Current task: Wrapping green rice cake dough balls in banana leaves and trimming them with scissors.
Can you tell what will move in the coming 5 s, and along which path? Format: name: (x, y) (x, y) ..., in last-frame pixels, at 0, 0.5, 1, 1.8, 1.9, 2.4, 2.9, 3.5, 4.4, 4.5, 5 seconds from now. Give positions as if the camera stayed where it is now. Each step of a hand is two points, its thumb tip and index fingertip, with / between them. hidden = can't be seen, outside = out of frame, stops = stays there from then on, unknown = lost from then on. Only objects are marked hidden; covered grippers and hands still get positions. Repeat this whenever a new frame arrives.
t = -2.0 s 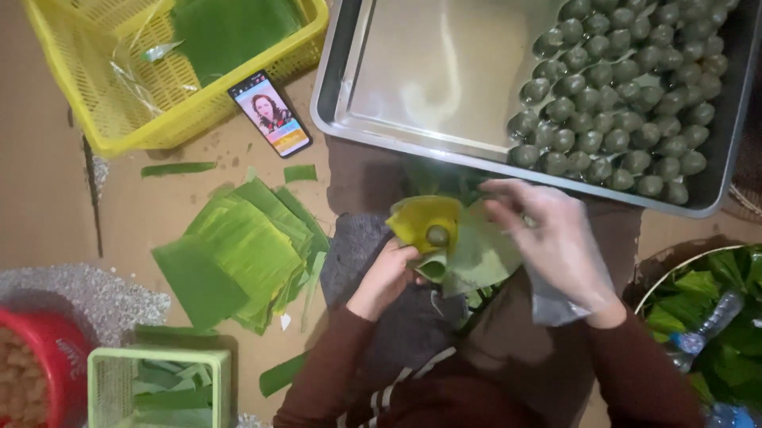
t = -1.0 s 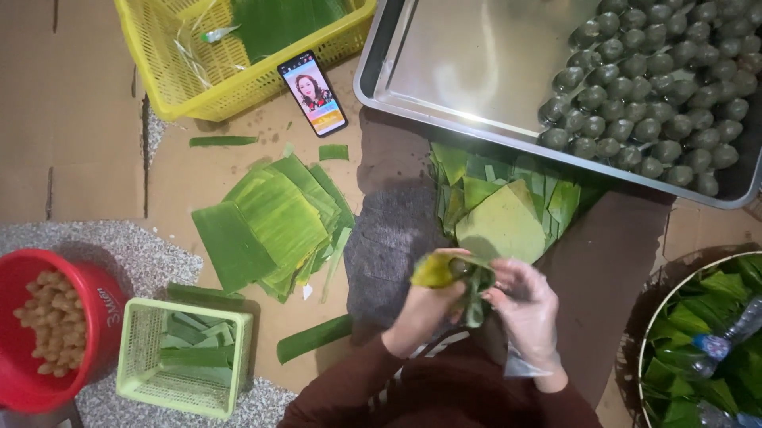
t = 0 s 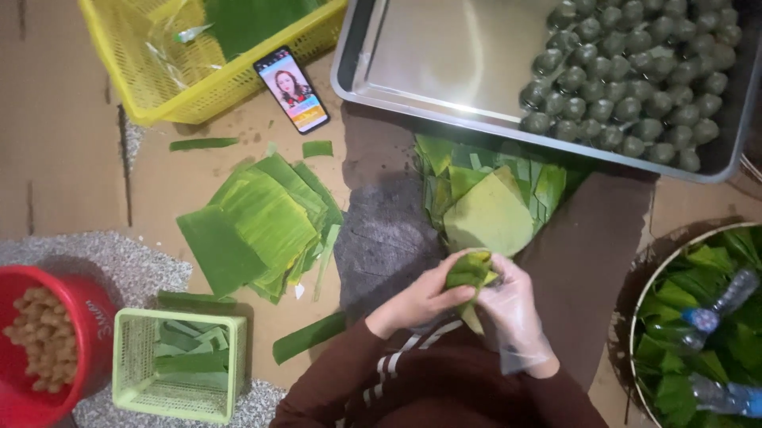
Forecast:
banana leaf parcel: (472, 278) (468, 273) (469, 267) (461, 294) (465, 292) (520, 277) (665, 223) (706, 239) hidden hidden hidden
yellow-green banana leaf piece: (488, 214) (488, 214) (488, 214) (488, 214) (488, 214) (488, 214) (488, 214) (488, 214) (488, 214) (488, 214) (432, 221)
left hand: (476, 292)/(481, 250) (466, 277)/(476, 246) (471, 293)/(470, 270) (449, 274)/(463, 277) (452, 274)/(461, 277) (509, 288)/(523, 264) (659, 240)/(666, 213) (696, 229)/(713, 217) (511, 242)/(540, 210) (409, 232)/(415, 199) (307, 256)/(283, 220)
right hand: (450, 291)/(468, 267) (485, 266)/(483, 269) (475, 284)/(487, 264) (461, 315)/(484, 283) (472, 300)/(491, 280) (609, 289)/(613, 263) (684, 269)/(680, 248) (686, 264)/(689, 259) (580, 222)/(590, 200) (512, 218)/(523, 207) (441, 245)/(434, 237)

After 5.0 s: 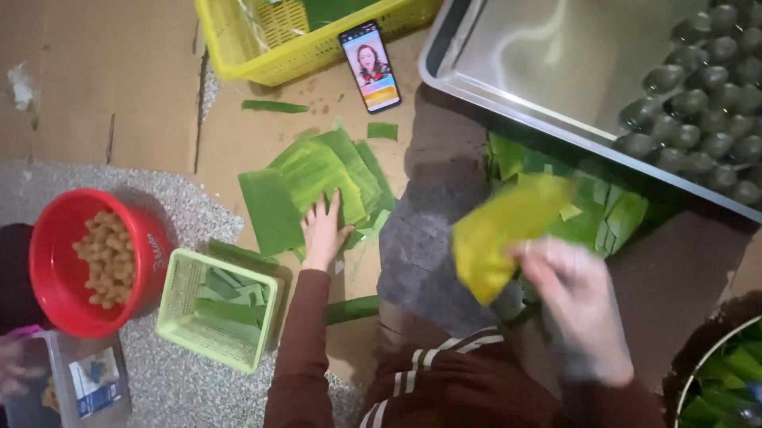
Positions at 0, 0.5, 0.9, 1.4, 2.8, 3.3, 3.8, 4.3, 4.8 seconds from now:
yellow-green banana leaf piece: (506, 232) (468, 268) (533, 239) (399, 314) (465, 297) (491, 232) (498, 216) (499, 227) (511, 190)
dark green banana leaf wrapper: (269, 212) (257, 197) (263, 180) (441, 242) (458, 318) (506, 249) (518, 236) (518, 242) (532, 205)
green dough ball: hidden hidden hidden hidden hidden hidden (625, 62) (591, 92) (590, 102)
left hand: (352, 231)/(337, 190) (292, 210)/(265, 190) (264, 192)/(260, 183) (399, 267)/(409, 244) (460, 287)/(476, 259) (479, 222)/(497, 199) (482, 214)/(499, 188) (488, 219)/(499, 199) (501, 200)/(494, 182)
right hand: (518, 261)/(509, 250) (491, 287)/(512, 259) (572, 270)/(577, 249) (437, 325)/(435, 299) (478, 273)/(486, 243) (706, 61)/(726, 20) (633, 79)/(645, 58) (620, 79)/(622, 75) (577, 116)/(595, 102)

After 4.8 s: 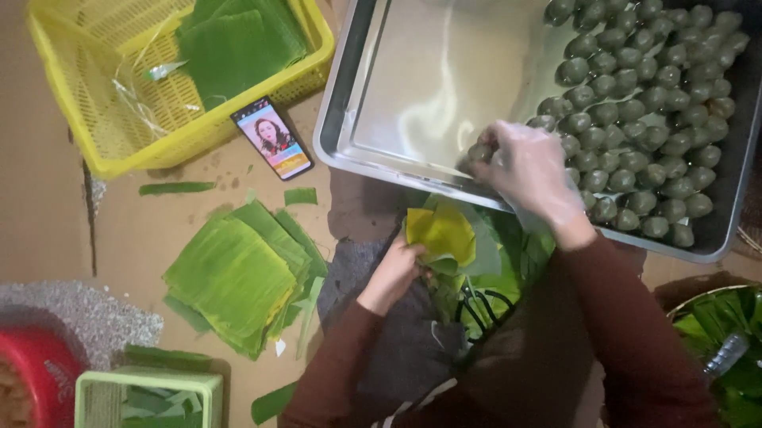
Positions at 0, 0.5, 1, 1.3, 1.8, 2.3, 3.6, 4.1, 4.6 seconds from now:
yellow-green banana leaf piece: (439, 233) (430, 284) (411, 330) (424, 340) (398, 330) hidden hidden hidden hidden
dark green banana leaf wrapper: (458, 250) (455, 298) (455, 327) (460, 346) (424, 337) (455, 352) (462, 374) (458, 354) (457, 365)
green dough ball: (481, 155) (446, 287) hidden hidden hidden hidden hidden hidden hidden
left hand: (429, 250)/(422, 228) (427, 315)/(437, 280) (444, 352)/(461, 354) (445, 360)/(447, 342) (430, 346)/(442, 333) (456, 384)/(457, 323) (465, 385)/(466, 326) (468, 394)/(461, 350) (466, 378)/(471, 353)
right hand: (473, 169)/(485, 153) (491, 327)/(479, 276) (476, 367)/(486, 361) (457, 379)/(472, 336) (459, 373)/(456, 360) (456, 364)/(466, 328) (471, 357)/(463, 355) (461, 378)/(466, 369) (449, 382)/(451, 355)

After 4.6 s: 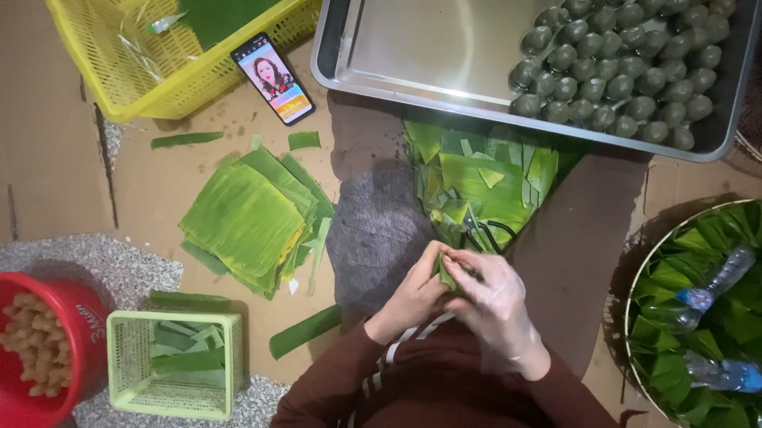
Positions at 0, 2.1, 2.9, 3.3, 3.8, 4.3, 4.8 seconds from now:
dark green banana leaf wrapper: (450, 271) (409, 223) (497, 254) (532, 260) (507, 255) (510, 254) (667, 304)
clear plastic bottle with blue label: (711, 289) (711, 289) (705, 273) (716, 275) outside outside outside
round wire tray of wrapped cakes: (710, 315) (677, 312) (721, 319) stops
left hand: (458, 279)/(464, 261) (396, 235)/(408, 217) (486, 275)/(498, 236) (519, 281)/(541, 248) (496, 276)/(512, 238) (498, 272)/(514, 236) (646, 316)/(689, 288)
right hand: (444, 289)/(443, 260) outside (680, 285)/(681, 286) (691, 284)/(718, 284) (738, 284)/outside outside outside

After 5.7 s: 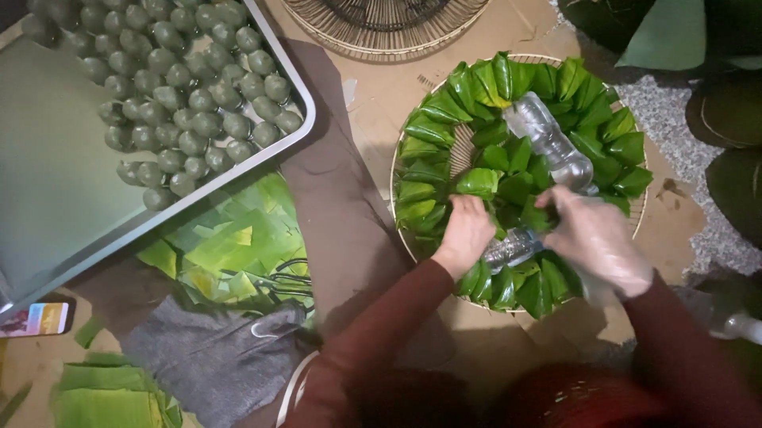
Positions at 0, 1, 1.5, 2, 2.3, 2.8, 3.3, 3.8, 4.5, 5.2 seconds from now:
dark green banana leaf wrapper: (472, 214) (414, 218) (411, 249) (456, 240) (482, 201) (458, 197) hidden hidden hidden hidden
pyramid-shaped leaf-wrapped cake: (479, 182) (479, 182) (479, 182) (479, 182) (479, 182) (479, 182) (479, 182) (474, 173) (494, 194) (470, 176)
left hand: (478, 216)/(471, 215) (401, 215)/(398, 214) (402, 237)/(401, 239) (444, 223)/(450, 217) (464, 206)/(479, 186) (459, 172)/(458, 173) (454, 213)/(454, 215) (456, 214)/(454, 210) (465, 209)/(481, 179) (458, 204)/(460, 200)
right hand: (547, 244)/(543, 207) (461, 230)/(459, 211) (432, 275)/(420, 231) (468, 267)/(458, 216) (501, 224)/(493, 188) (471, 195)/(465, 206) (479, 198)/(484, 197) (470, 175)/(470, 176) (481, 219)/(478, 173) (472, 173)/(470, 168)

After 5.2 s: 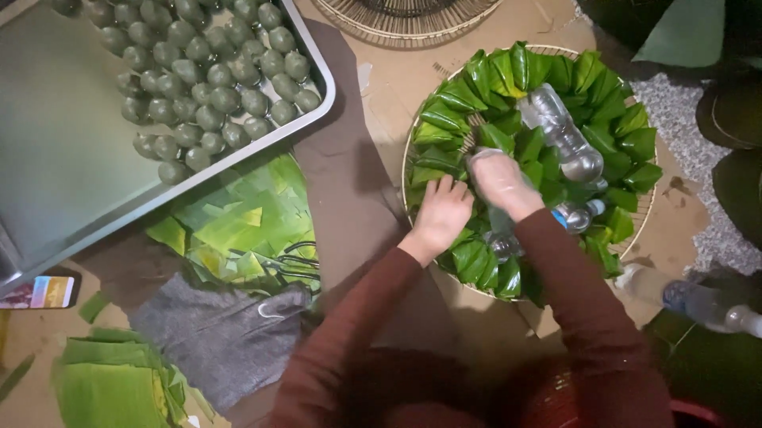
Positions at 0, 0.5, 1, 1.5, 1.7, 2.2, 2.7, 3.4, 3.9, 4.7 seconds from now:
light green banana leaf sheet: (107, 396) (107, 396) (107, 396) (107, 396) (107, 396) (107, 396) (107, 396) (122, 417) (188, 383) (216, 375)
green banana leaf piece: hidden hidden hidden hidden hidden hidden hidden (215, 274) (410, 247) (179, 392)
left hand: (464, 200)/(466, 196) (467, 195)/(469, 191) (467, 197)/(471, 192) (467, 194)/(471, 188) (472, 198)/(479, 190) (148, 377)/(120, 355) (182, 405)/(154, 388) (168, 410)/(157, 396) outside/(135, 407) (187, 374)/(188, 365)
right hand: (478, 171)/(476, 166) (497, 156)/(510, 140) (490, 168)/(488, 140) (479, 160)/(471, 148) (489, 153)/(478, 138) (425, 159)/(416, 139) (287, 223)/(296, 221) (230, 279)/(228, 268) (427, 278)/(416, 243) (231, 411)/(211, 417)

